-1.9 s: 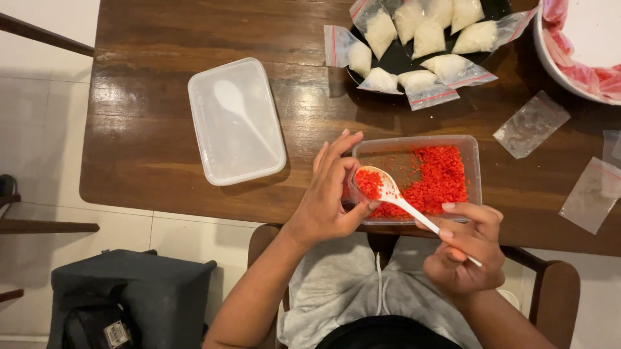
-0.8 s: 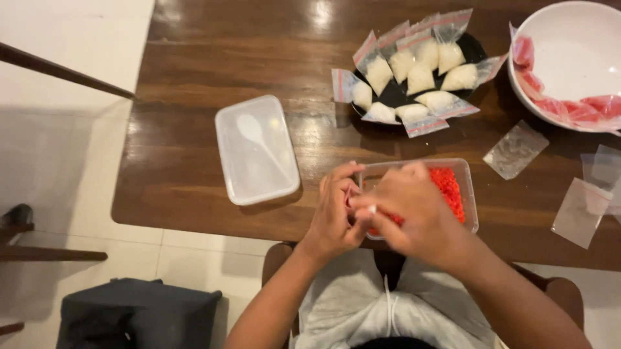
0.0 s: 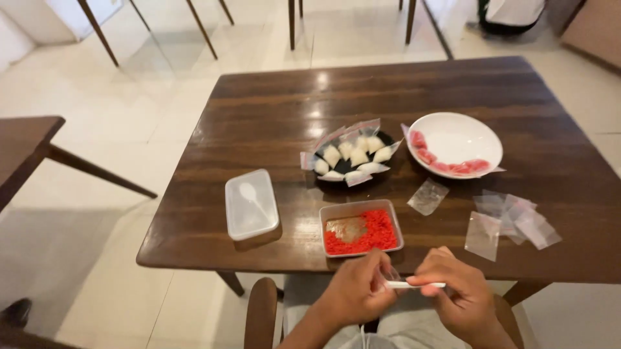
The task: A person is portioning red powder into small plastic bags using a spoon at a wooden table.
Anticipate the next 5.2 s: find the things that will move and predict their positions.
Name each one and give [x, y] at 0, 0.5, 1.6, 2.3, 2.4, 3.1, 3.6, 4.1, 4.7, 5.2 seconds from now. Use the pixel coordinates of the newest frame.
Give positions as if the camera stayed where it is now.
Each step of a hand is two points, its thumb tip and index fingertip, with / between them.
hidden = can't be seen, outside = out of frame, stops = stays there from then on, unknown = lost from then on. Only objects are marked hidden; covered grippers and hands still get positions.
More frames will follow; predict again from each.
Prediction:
white plastic spoon with red residue: [408, 285] [412, 292] [413, 285] [414, 287] [417, 282] [413, 289] [419, 282] [417, 289] [423, 284] [447, 259]
small zip bag partly filled with red powder: [384, 282] [388, 292] [382, 290] [387, 291] [385, 294] [387, 294] [386, 293] [385, 291] [384, 294] [358, 274]
left hand: [394, 292]/[388, 276] [413, 302]/[394, 291] [407, 305]/[391, 286] [410, 305]/[391, 293] [411, 307]/[392, 292] [411, 306]/[393, 295] [411, 308]/[392, 292] [410, 304]/[390, 294] [410, 305]/[390, 289] [384, 279]/[369, 272]
right hand: [425, 290]/[407, 285] [426, 288]/[410, 286] [430, 283]/[421, 276] [437, 282]/[422, 275] [442, 276]/[420, 268] [429, 289]/[418, 284] [442, 277]/[419, 263] [436, 287]/[425, 284] [451, 279]/[433, 272] [494, 258]/[476, 248]

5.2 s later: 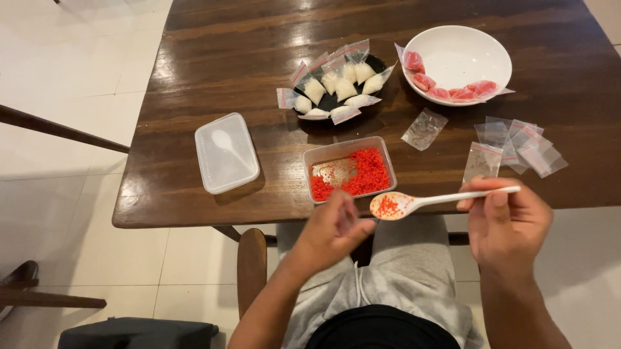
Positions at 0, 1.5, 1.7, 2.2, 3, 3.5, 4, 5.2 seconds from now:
white plastic spoon with red residue: [441, 199] [354, 167] [351, 171] [349, 183] [351, 178] [352, 175] [352, 173] [333, 161]
small zip bag partly filled with red powder: [344, 221] [293, 195] [294, 194] [296, 194] [295, 198] [295, 198] [291, 197] [285, 158]
left hand: [372, 224]/[357, 218] [307, 191]/[297, 185] [308, 193]/[297, 184] [310, 194]/[298, 184] [309, 194]/[299, 186] [307, 193]/[298, 191] [301, 194]/[295, 191] [284, 149]/[285, 150]
right hand: [496, 194]/[476, 184] [371, 172]/[368, 168] [367, 176]/[363, 173] [368, 191]/[361, 188] [368, 181]/[366, 177] [376, 170]/[378, 169] [376, 169]/[377, 167] [342, 151]/[344, 151]

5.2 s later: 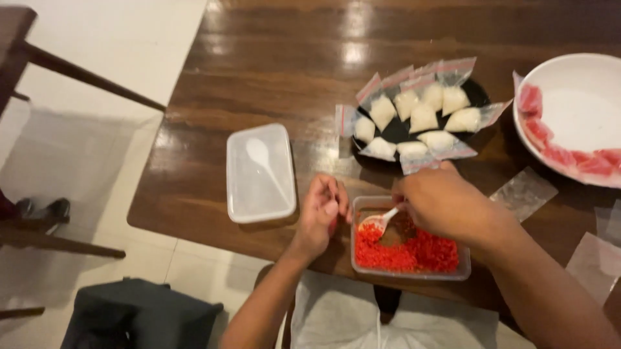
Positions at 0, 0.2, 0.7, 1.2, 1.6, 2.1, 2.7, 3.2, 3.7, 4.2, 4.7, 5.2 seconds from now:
white plastic spoon with red residue: [389, 214] [390, 217] [395, 217] [410, 210] [418, 205] [406, 208] [400, 207] [393, 210] [383, 215] [375, 226] [358, 229] [352, 233]
small zip bag partly filled with red powder: [333, 208] [334, 207] [333, 218] [340, 226] [348, 229] [350, 229] [353, 231] [355, 233] [356, 233] [353, 235] [346, 236] [344, 233]
left hand: [334, 202]/[334, 194] [340, 209]/[337, 202] [346, 225]/[335, 210] [361, 237]/[343, 219] [366, 238]/[351, 223] [373, 237]/[351, 225] [369, 241]/[352, 221] [372, 241]/[356, 216] [371, 241]/[355, 218] [372, 241]/[353, 221] [373, 245]/[350, 229] [365, 263]/[352, 230]
right hand: [405, 207]/[406, 204] [404, 209]/[408, 207] [414, 210]/[417, 216] [429, 205]/[435, 205] [436, 204]/[439, 199] [423, 207]/[425, 203] [417, 207]/[422, 203] [411, 210]/[413, 206] [399, 215]/[404, 214] [393, 233]/[389, 232] [367, 236]/[355, 237] [358, 249]/[355, 252]

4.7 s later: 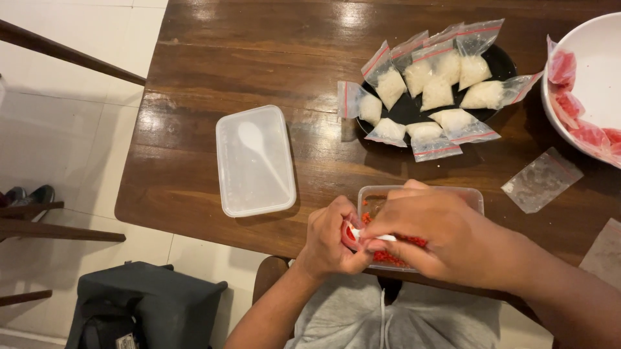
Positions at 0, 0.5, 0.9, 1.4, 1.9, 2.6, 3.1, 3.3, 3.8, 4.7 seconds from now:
left hand: [380, 245]/[353, 225] [372, 267]/[355, 225] [370, 242]/[353, 221] [377, 256]/[354, 224] [377, 247]/[357, 224] [379, 243]/[356, 220] [379, 248]/[355, 223] [380, 240]/[354, 222] [381, 237]/[356, 224] [378, 243]/[357, 222]
right hand: [375, 244]/[361, 242] [365, 259]/[362, 260] [373, 252]/[363, 252] [376, 252]/[354, 242] [377, 255]/[362, 252] [387, 247]/[355, 247] [379, 250]/[352, 249] [373, 260]/[365, 256] [372, 263]/[356, 260] [373, 258]/[361, 258]

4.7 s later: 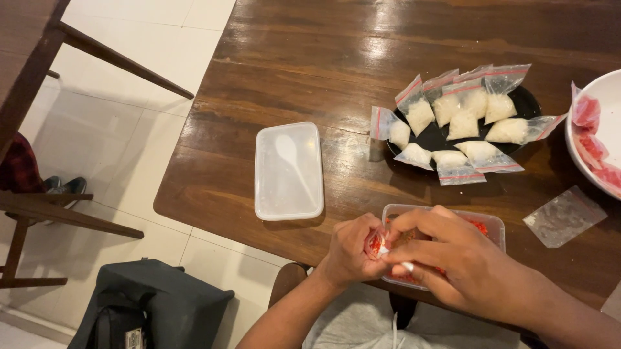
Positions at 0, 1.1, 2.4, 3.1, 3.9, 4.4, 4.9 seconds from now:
white plastic spoon with red residue: [385, 251] [387, 251] [387, 245] [391, 248] [454, 220] [449, 224] [454, 236]
small zip bag partly filled with red powder: [375, 244] [374, 245] [374, 244] [373, 243] [367, 240] [348, 227] [376, 214]
left hand: [401, 255]/[380, 236] [398, 255]/[380, 236] [401, 253]/[379, 238] [396, 255]/[377, 235] [393, 250]/[372, 232] [341, 215]/[344, 203] [380, 197]/[378, 186]
right hand: [397, 267]/[386, 266] [400, 265]/[384, 263] [401, 255]/[391, 252] [404, 252]/[400, 249] [492, 214]/[476, 207] [471, 222]/[470, 224] [474, 240]/[469, 227]

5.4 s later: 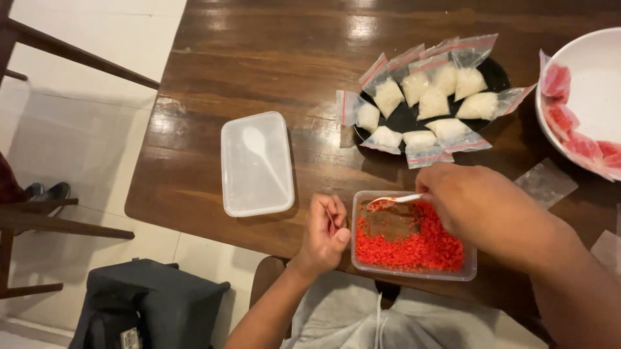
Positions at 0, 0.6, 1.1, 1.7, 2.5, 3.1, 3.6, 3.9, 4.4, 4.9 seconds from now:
white plastic spoon with red residue: [402, 200] [390, 223] [391, 226] [400, 229] [422, 209] [404, 213] [401, 207] [396, 211] [374, 221] [354, 227]
small zip bag partly filled with red powder: [332, 223] [335, 225] [334, 224] [334, 224] [338, 228] [345, 228] [347, 229] [347, 228] [348, 228] [341, 226]
left hand: [346, 229]/[336, 217] [355, 232]/[342, 216] [354, 232]/[342, 216] [354, 232]/[342, 216] [367, 249]/[342, 223] [368, 238]/[346, 216] [372, 245]/[351, 215] [373, 244]/[353, 211] [375, 242]/[353, 215] [362, 241]/[346, 215]
right hand: [439, 202]/[434, 205] [415, 222]/[419, 225] [421, 219]/[420, 226] [419, 225]/[429, 227] [446, 211]/[457, 213] [429, 215]/[437, 215] [424, 210]/[432, 209] [420, 219]/[428, 214] [391, 227]/[396, 222] [367, 235]/[353, 227]

